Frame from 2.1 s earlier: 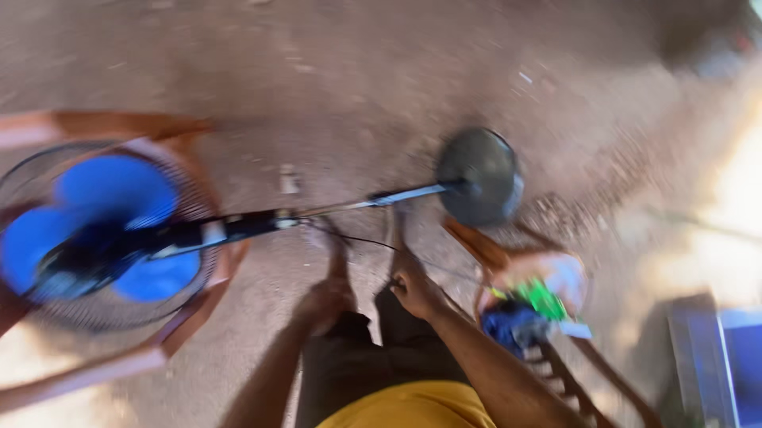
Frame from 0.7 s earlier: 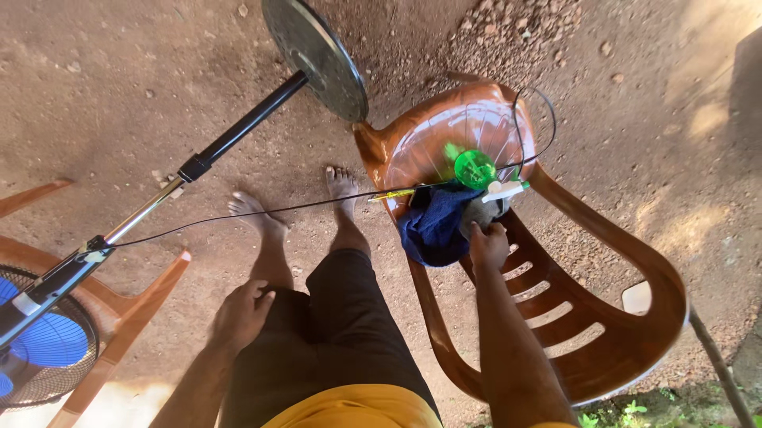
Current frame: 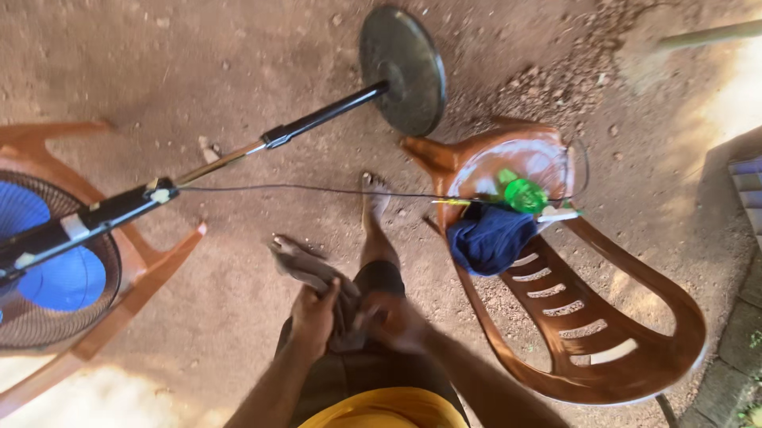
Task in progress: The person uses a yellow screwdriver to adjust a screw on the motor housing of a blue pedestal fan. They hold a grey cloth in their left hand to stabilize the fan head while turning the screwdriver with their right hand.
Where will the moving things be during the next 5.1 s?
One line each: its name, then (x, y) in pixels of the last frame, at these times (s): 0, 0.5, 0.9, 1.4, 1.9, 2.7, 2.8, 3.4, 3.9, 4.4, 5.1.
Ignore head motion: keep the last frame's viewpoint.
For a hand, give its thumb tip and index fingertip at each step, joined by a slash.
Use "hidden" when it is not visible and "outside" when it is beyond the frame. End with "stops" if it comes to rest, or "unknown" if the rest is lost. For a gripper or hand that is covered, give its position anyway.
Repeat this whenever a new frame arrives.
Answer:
grey cloth: (324, 289) (218, 347) (235, 317) (168, 381) (88, 354) (65, 305) (68, 321) (57, 330) outside outside outside
yellow screwdriver: (452, 202) (402, 218) (360, 231) (133, 411) (14, 398) outside outside (55, 323) outside outside outside
left hand: (338, 283)/(341, 283) (224, 344)/(226, 347) (241, 342)/(226, 339) (179, 422)/(192, 388) (107, 388)/(131, 367) (59, 367)/(59, 360) (64, 373)/(86, 370) outside outside outside outside
right hand: (373, 314)/(375, 302) (433, 196)/(437, 185) (380, 211)/(389, 210) (200, 332)/(211, 318) (142, 345)/(123, 322) (85, 301)/(92, 283) (76, 298)/(77, 287) (130, 313)/(133, 305) (25, 249)/(51, 241) outside/(12, 243) outside

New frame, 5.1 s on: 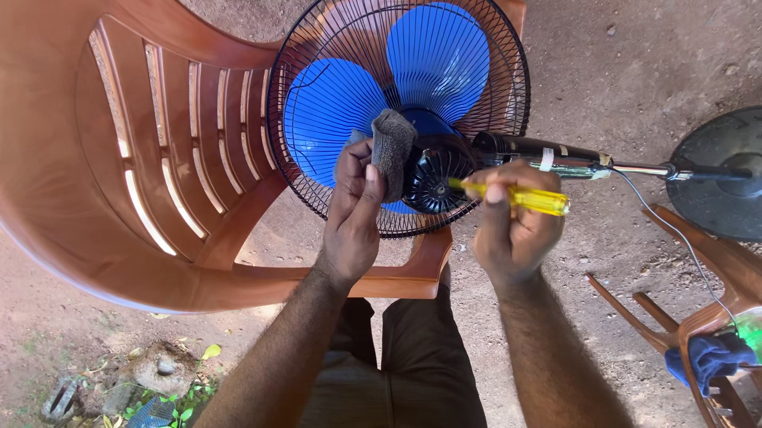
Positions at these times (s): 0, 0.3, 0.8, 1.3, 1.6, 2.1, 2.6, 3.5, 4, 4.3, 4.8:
grey cloth: (391, 145) (394, 144) (412, 145) (409, 152) (414, 114) (427, 110) (391, 100) (425, 160) (426, 162) (423, 163) (419, 160)
yellow screwdriver: (514, 195) (499, 185) (506, 172) (496, 170) (485, 165) (477, 166) (516, 187) (470, 203) (458, 196) (457, 186) (453, 200)
left hand: (370, 163)/(387, 137) (372, 166)/(388, 133) (452, 211)/(477, 194) (434, 212)/(450, 191) (429, 181)/(451, 152) (424, 182)/(450, 158) (394, 121)/(397, 106) (422, 132)/(425, 155) (421, 131)/(422, 159) (418, 130)/(419, 158) (415, 127)/(417, 157)
right hand: (483, 180)/(486, 168) (482, 166)/(483, 157) (475, 177)/(490, 166) (490, 159)/(487, 157) (477, 157)/(476, 155) (465, 161)/(469, 151) (534, 186)/(514, 171) (465, 200)/(455, 189) (451, 195)/(439, 187) (459, 185)/(446, 179) (449, 198)/(442, 189)

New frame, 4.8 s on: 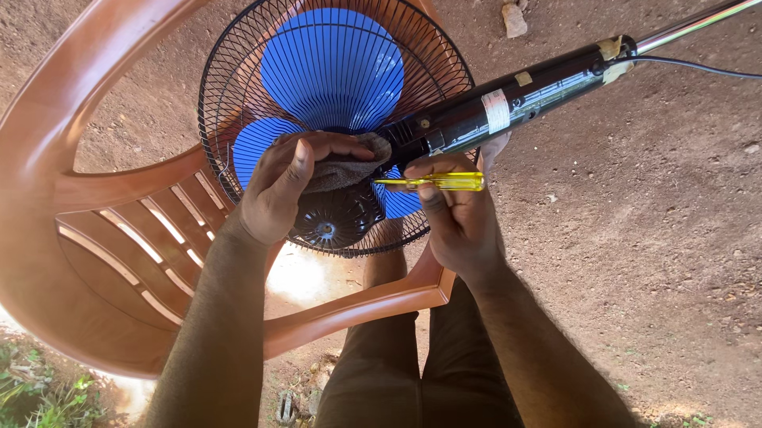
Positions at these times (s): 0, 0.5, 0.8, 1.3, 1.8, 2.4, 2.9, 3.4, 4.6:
grey cloth: (350, 165) (354, 166) (354, 166) (356, 169) (349, 162) (351, 159) (357, 167) (365, 149) (359, 157)
yellow screwdriver: (435, 182) (440, 201) (461, 184) (439, 209) (452, 185) (424, 207) (439, 193) (449, 184) (423, 181)
left hand: (306, 142)/(363, 154) (314, 137)/(365, 154) (313, 131)/(369, 154) (322, 131)/(376, 160) (307, 100)/(372, 150) (314, 103)/(373, 151) (346, 125)/(379, 161) (358, 141)/(371, 143) (356, 142)/(373, 154)
right hand: (426, 182)/(418, 173) (415, 196)/(416, 184) (441, 184)/(438, 173) (421, 200)/(423, 186) (443, 183)/(428, 174) (401, 202)/(408, 188) (422, 186)/(419, 172) (443, 187)/(434, 174) (412, 188)/(401, 177)

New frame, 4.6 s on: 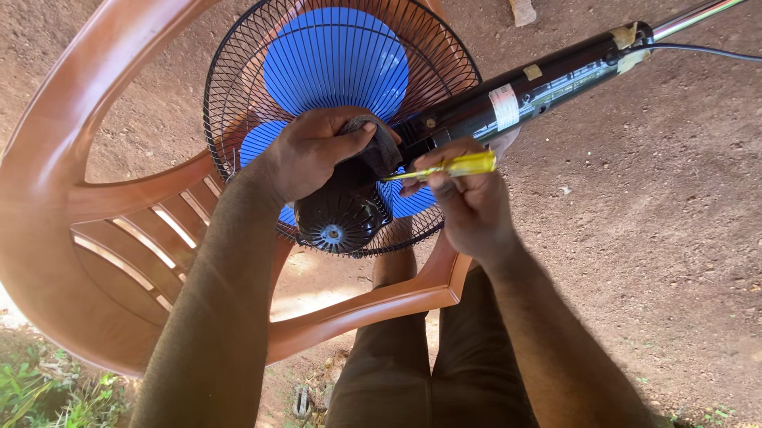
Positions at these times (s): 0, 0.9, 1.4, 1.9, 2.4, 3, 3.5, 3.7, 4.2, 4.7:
yellow screwdriver: (445, 168) (432, 203) (445, 190) (469, 192) (452, 182) (447, 165) (450, 186) (455, 190) (449, 183) (450, 182)
right hand: (433, 175)/(422, 164) (410, 201)/(411, 182) (426, 192)/(419, 177) (452, 192)/(445, 181) (434, 181)/(436, 172) (439, 162)/(434, 157) (430, 185)/(435, 173) (441, 189)/(444, 179) (434, 184)/(436, 174) (440, 182)/(439, 175)

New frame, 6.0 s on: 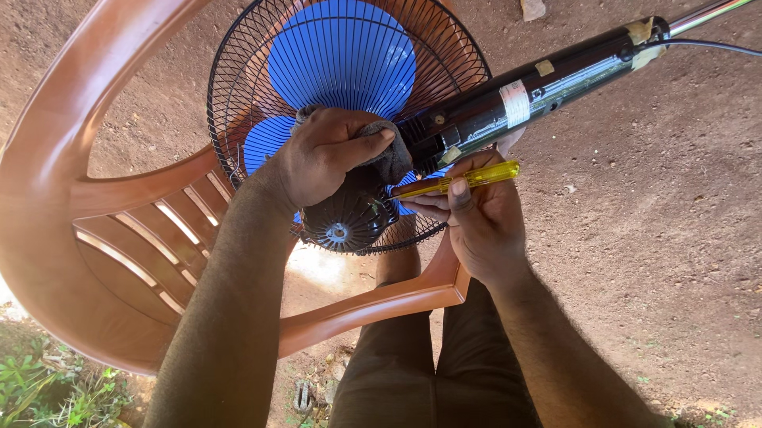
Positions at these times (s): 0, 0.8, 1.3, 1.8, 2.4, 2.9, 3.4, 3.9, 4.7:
grey cloth: (391, 150) (396, 147) (397, 143) (395, 146) (399, 146) (394, 143) (394, 144) (329, 127) (335, 117)
yellow screwdriver: (460, 181) (454, 204) (469, 180) (468, 183) (457, 206) (462, 190) (458, 185) (514, 170) (462, 174)
left hand: (389, 132)/(388, 146) (395, 128)/(391, 139) (388, 124)/(389, 122) (391, 129)/(396, 119) (393, 124)/(389, 138) (388, 121)/(384, 132) (387, 123)/(383, 139) (392, 182)/(387, 186) (331, 122)/(342, 120)
right hand: (460, 179)/(453, 171) (438, 195)/(443, 184) (458, 179)/(458, 169) (452, 181)/(454, 174) (437, 199)/(444, 186) (446, 189)/(450, 177) (442, 184)/(443, 173) (512, 163)/(502, 154) (459, 174)/(452, 169)

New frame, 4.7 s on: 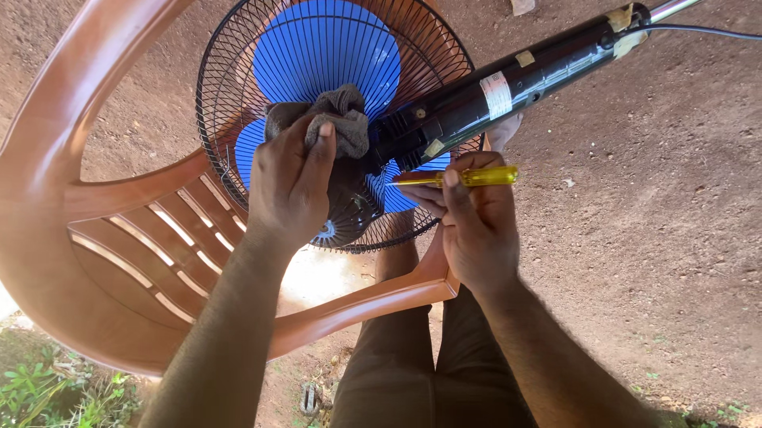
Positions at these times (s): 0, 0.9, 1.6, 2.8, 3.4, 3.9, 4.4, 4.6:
grey cloth: (333, 121) (327, 128) (339, 112) (356, 150) (359, 156) (363, 158) stops
yellow screwdriver: (460, 177) (332, 403) outside (451, 199) (447, 209) (453, 196) (453, 204) (448, 209)
left hand: (330, 127)/(340, 124) (347, 146)/(345, 143) (358, 147)/(358, 140) (361, 177)/(365, 165) (361, 168)/(387, 165) (365, 190)/(379, 164) (359, 171)/(350, 164) (358, 171)/(351, 164)
right hand: (457, 176)/(449, 172) (468, 262)/(469, 241) (471, 250)/(465, 242) (449, 197)/(438, 191) (436, 209)/(435, 197) (446, 192)/(440, 188) (445, 199)/(439, 196) (444, 202)/(438, 198)

